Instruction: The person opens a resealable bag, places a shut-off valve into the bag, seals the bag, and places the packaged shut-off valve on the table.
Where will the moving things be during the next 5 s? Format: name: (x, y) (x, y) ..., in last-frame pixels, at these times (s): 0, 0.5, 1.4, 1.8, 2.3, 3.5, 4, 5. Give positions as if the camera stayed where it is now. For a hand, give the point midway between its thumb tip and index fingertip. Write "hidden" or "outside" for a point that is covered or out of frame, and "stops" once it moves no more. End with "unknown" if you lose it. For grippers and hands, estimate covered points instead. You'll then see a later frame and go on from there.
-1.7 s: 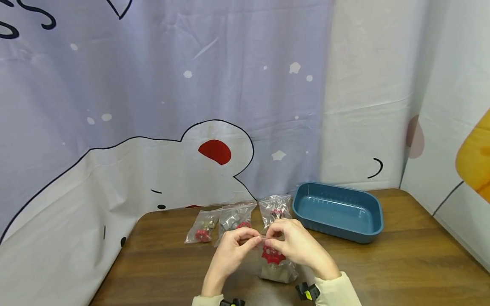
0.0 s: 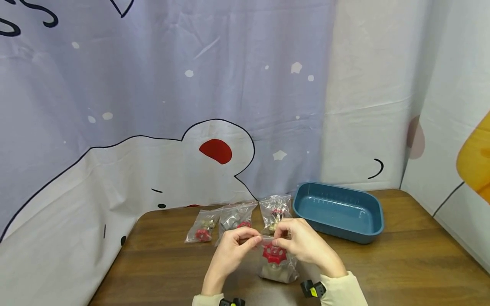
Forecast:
right hand: (273, 240) (275, 241) (279, 243) (280, 244) (281, 244) (287, 244) stops

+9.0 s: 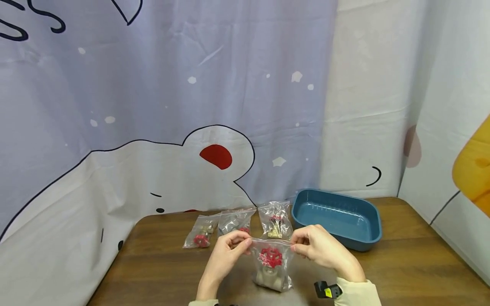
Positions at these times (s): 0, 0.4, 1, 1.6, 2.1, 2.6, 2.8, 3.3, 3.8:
clear resealable bag containing a red-handled shut-off valve: (271, 266) (272, 267) (271, 266) (253, 262) (214, 250) (182, 231) (177, 226) (174, 225) (174, 233)
left hand: (254, 239) (266, 253) (265, 250) (247, 248) (210, 236) (179, 219) (174, 214) (171, 216) (170, 221)
right hand: (290, 248) (284, 247) (273, 251) (256, 251) (219, 239) (186, 223) (182, 218) (179, 221) (179, 226)

